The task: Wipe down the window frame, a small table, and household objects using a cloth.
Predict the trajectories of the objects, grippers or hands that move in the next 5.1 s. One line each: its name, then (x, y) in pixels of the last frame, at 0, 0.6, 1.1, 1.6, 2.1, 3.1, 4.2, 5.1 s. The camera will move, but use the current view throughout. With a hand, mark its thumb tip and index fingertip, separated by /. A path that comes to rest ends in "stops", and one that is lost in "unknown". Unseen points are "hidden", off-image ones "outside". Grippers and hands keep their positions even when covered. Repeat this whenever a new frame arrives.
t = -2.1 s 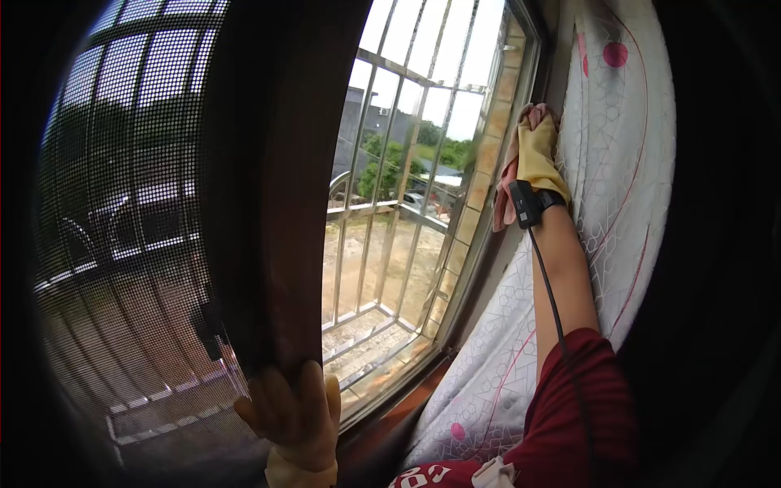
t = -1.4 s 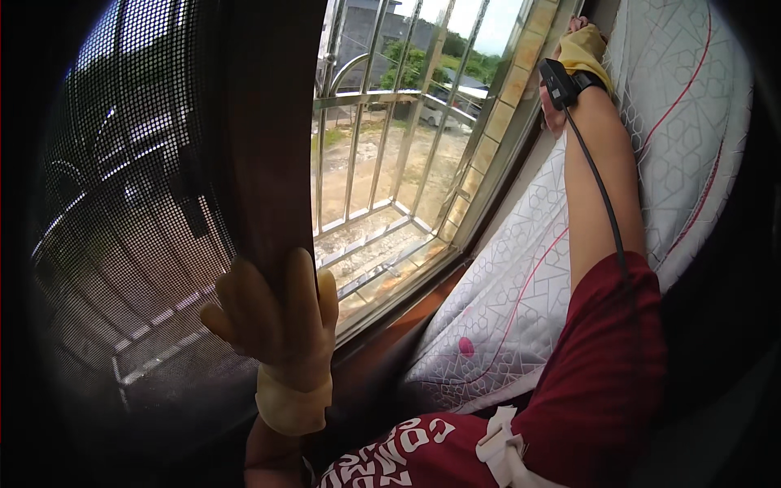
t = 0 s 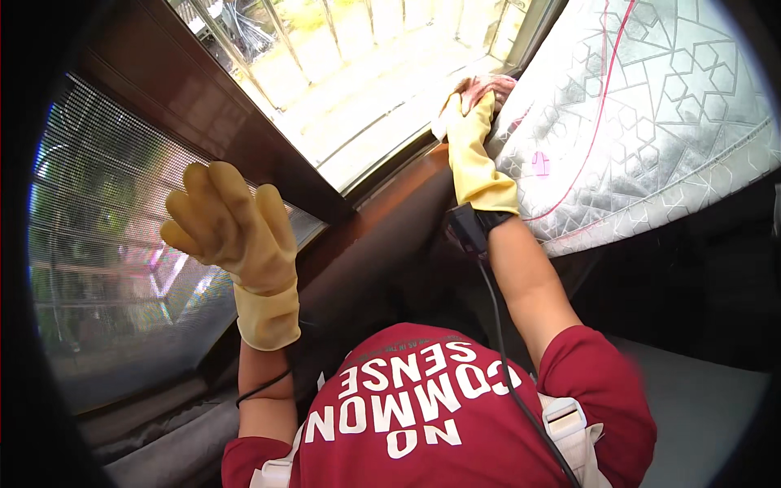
pink cloth: (473, 95) (461, 150) (409, 214) (459, 153) (411, 310) (506, 317) (514, 306) (549, 278)
pink patterned curtain: (635, 122) (635, 122) (635, 122) (635, 122) (635, 122) (635, 122) (489, 103) (331, 31)
left hand: (253, 189)/(216, 155) (280, 198)/(265, 169) (294, 191)/(299, 170) (306, 289)/(277, 269) (303, 318)/(275, 303) (298, 321)/(268, 310) (473, 227)/(457, 190) (475, 196)/(458, 169)
right hand: (449, 99)/(486, 88) (458, 127)/(493, 107) (417, 228)/(409, 199) (451, 173)/(455, 146) (418, 289)/(395, 249) (511, 325)/(492, 306) (518, 306)/(515, 282) (566, 289)/(573, 261)

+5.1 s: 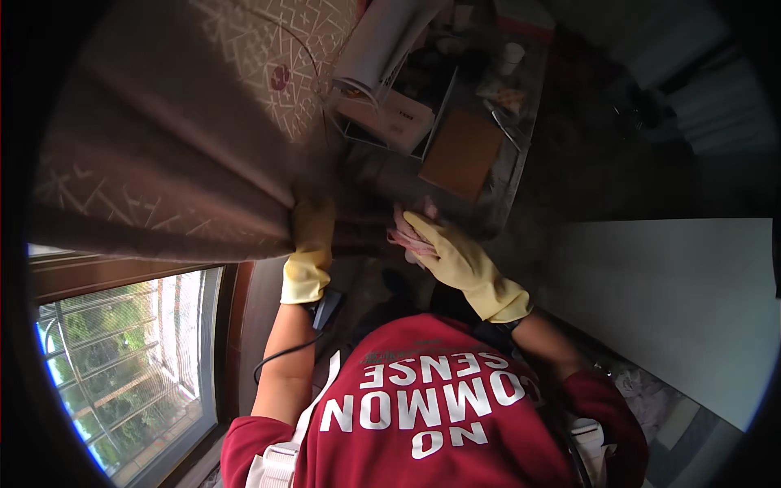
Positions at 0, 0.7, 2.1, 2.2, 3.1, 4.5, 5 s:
pink cloth: (411, 234) (371, 160) (392, 159) (391, 163) (446, 213) (599, 169) (610, 134)
pink patterned curtain: (183, 134) (202, 123) (236, 59) stops
left hand: (355, 183)/(335, 168) (343, 198)/(317, 176) (396, 153)/(387, 146) (397, 158)/(384, 153) (443, 201)/(434, 210) (566, 187)/(554, 184) (523, 186)/(518, 184)
right hand: (434, 238)/(435, 208) (383, 178)/(380, 167) (472, 215)/(467, 202) (492, 216)/(486, 206) (478, 240)/(469, 203) (618, 166)/(600, 148) (636, 130)/(586, 114)

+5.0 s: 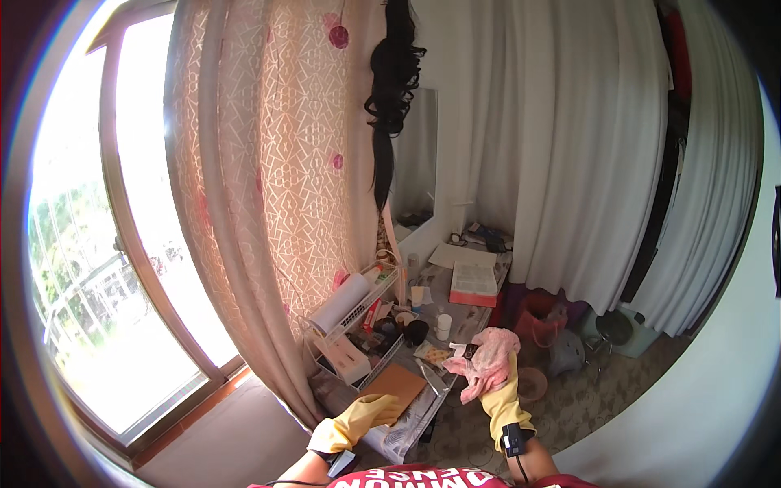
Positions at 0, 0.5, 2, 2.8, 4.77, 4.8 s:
pink cloth: (486, 360) (466, 372) (475, 422) (417, 417) (393, 379) (395, 382)
brown notebook: (394, 388) (394, 388) (394, 388) (395, 394) (377, 338) (377, 338)
left hand: (390, 398)/(397, 402) (365, 410)/(376, 411) (356, 408)/(355, 411) (363, 405)/(361, 409) (347, 413)/(348, 414) (344, 418)/(345, 419)
right hand: (509, 349)/(464, 351) (496, 359)/(462, 352) (493, 413)/(485, 408) (416, 424)/(425, 408) (396, 394)/(404, 383) (394, 397)/(401, 388)

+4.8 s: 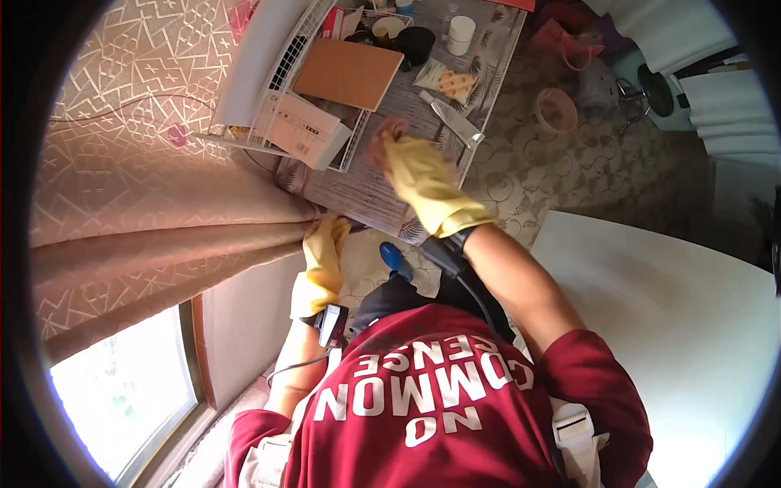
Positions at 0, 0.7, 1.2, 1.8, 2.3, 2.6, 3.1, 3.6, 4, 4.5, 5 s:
pink cloth: (388, 140) (400, 204) (494, 217) (553, 175) (569, 145) (574, 111) (580, 77) (595, 67) (596, 73) (608, 83) (601, 80)
left hand: (331, 216)/(333, 211) (364, 206)/(355, 191) (384, 214)/(368, 190) (400, 215)/(381, 214) (533, 156)/(518, 159) (561, 104)/(548, 109) (570, 63)/(563, 71) (597, 82)/(586, 74) (599, 89)/(592, 92) (622, 92)/(614, 93) (614, 85)/(607, 86)
right hand: (392, 168)/(399, 146) (417, 224)/(411, 222) (495, 208)/(499, 204) (572, 165)/(561, 161) (581, 136)/(576, 133) (589, 107)/(586, 108) (591, 75)/(587, 77) (611, 66)/(597, 58) (612, 65)/(603, 62) (615, 80)/(603, 77) (603, 74)/(594, 74)

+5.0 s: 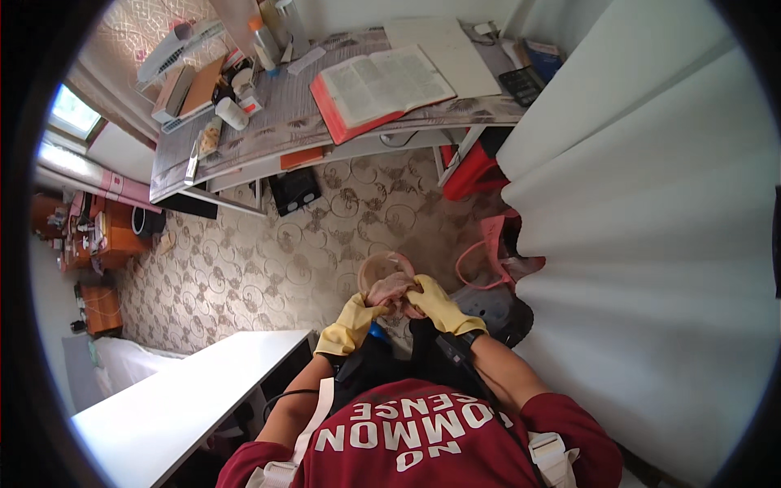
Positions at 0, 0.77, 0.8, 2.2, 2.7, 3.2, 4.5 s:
pink cloth: (393, 292) (388, 274) (388, 275) (386, 275) (383, 276) (395, 277) (382, 275)
left hand: (389, 309)/(386, 302) (390, 289)/(387, 281) (390, 287)/(386, 280) (379, 278)/(383, 272) (373, 274)/(374, 267) (390, 283)/(392, 270) (385, 282)/(389, 275)
right hand: (410, 293)/(410, 285) (398, 273)/(394, 262) (398, 272)/(394, 260) (399, 274)/(400, 271) (398, 283)/(398, 281) (403, 284)/(400, 273) (389, 288)/(389, 275)

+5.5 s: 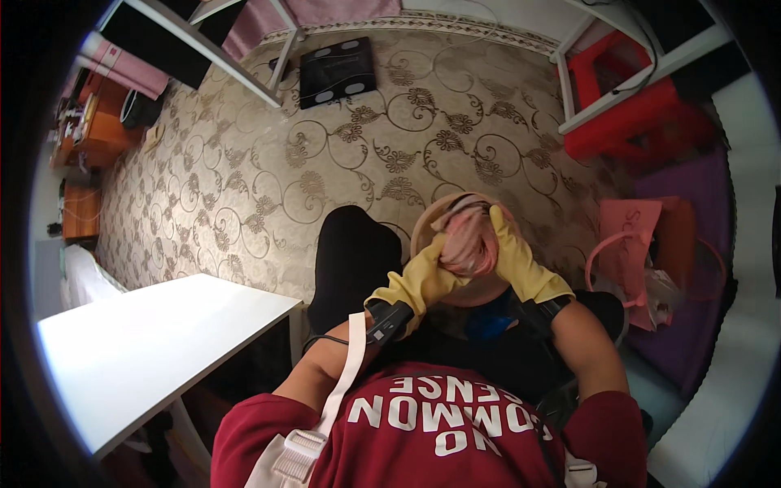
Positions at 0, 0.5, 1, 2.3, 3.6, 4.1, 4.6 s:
pink cloth: (467, 240) (473, 250) (461, 243) (452, 251) (454, 243) (446, 240) (457, 239)
left hand: (464, 257)/(464, 231) (464, 252)/(454, 249) (465, 274)/(471, 250) (448, 252)/(446, 234) (450, 233)/(466, 232) (463, 260)/(453, 229) (473, 259)/(462, 239)
right hand: (495, 212)/(476, 209) (480, 225)/(475, 215) (483, 227)/(475, 209) (464, 247)/(458, 242) (469, 229)/(457, 206) (449, 227)/(448, 221) (461, 239)/(451, 219)

